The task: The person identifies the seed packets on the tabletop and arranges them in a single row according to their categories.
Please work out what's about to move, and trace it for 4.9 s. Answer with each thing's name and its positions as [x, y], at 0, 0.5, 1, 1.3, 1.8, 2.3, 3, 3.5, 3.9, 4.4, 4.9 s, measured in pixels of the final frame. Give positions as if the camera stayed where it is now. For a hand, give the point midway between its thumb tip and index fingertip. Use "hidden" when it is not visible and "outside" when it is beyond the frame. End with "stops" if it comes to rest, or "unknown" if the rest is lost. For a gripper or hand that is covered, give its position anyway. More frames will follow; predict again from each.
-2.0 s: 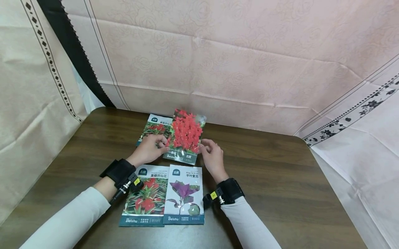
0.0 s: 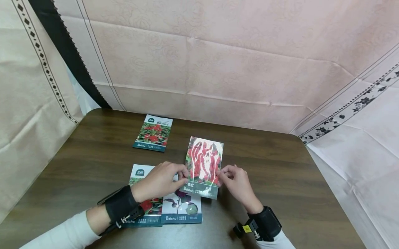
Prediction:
red salvia seed packet: [203, 167] [208, 176] [212, 187] [213, 191] [213, 194] stops
left hand: [186, 181] [192, 192] [198, 206] [200, 210] [201, 211] [202, 211] [204, 211] [204, 210] [201, 204] [194, 191] [183, 175]
right hand: [216, 174] [223, 183] [227, 192] [229, 195] [228, 197] [227, 198] [227, 199] [227, 196] [224, 186] [209, 172] [199, 158]

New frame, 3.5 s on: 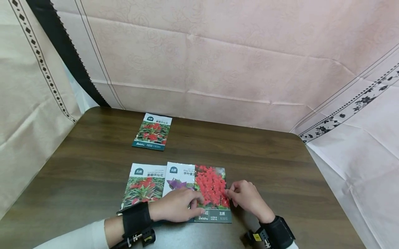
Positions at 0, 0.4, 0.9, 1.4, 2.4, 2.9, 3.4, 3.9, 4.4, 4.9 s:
left hand: [203, 210] [201, 203] [194, 191] [182, 175] [155, 153] [142, 145] [131, 139] [128, 138] stops
right hand: [227, 195] [223, 186] [209, 172] [199, 157] [179, 150] [171, 147] [165, 147] [159, 148] stops

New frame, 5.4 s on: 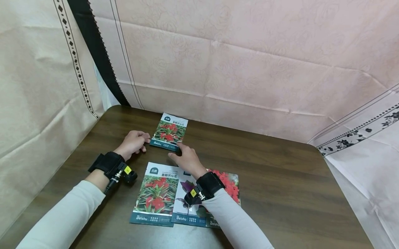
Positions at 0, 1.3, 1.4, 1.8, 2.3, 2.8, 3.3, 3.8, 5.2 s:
red balsam seed packet: [169, 132] [169, 128] [169, 128] [170, 128] [172, 128] [178, 129] [187, 132] [197, 140] [227, 163]
left hand: [147, 135] [151, 141] [151, 141] [151, 141] [153, 142] [158, 142] [166, 147] [176, 158] [202, 179]
right hand: [172, 148] [174, 146] [175, 145] [180, 143] [185, 142] [192, 143] [199, 148] [211, 157] [241, 183]

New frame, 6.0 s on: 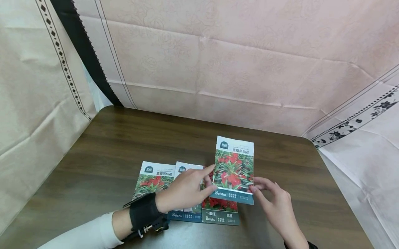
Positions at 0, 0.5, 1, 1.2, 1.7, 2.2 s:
red balsam seed packet: [233, 170] [242, 181] [245, 189] [245, 191] stops
left hand: [215, 178] [225, 190] [229, 197] [229, 199] stops
right hand: [251, 184] [258, 192] [262, 200] [262, 201] [261, 205] [261, 205]

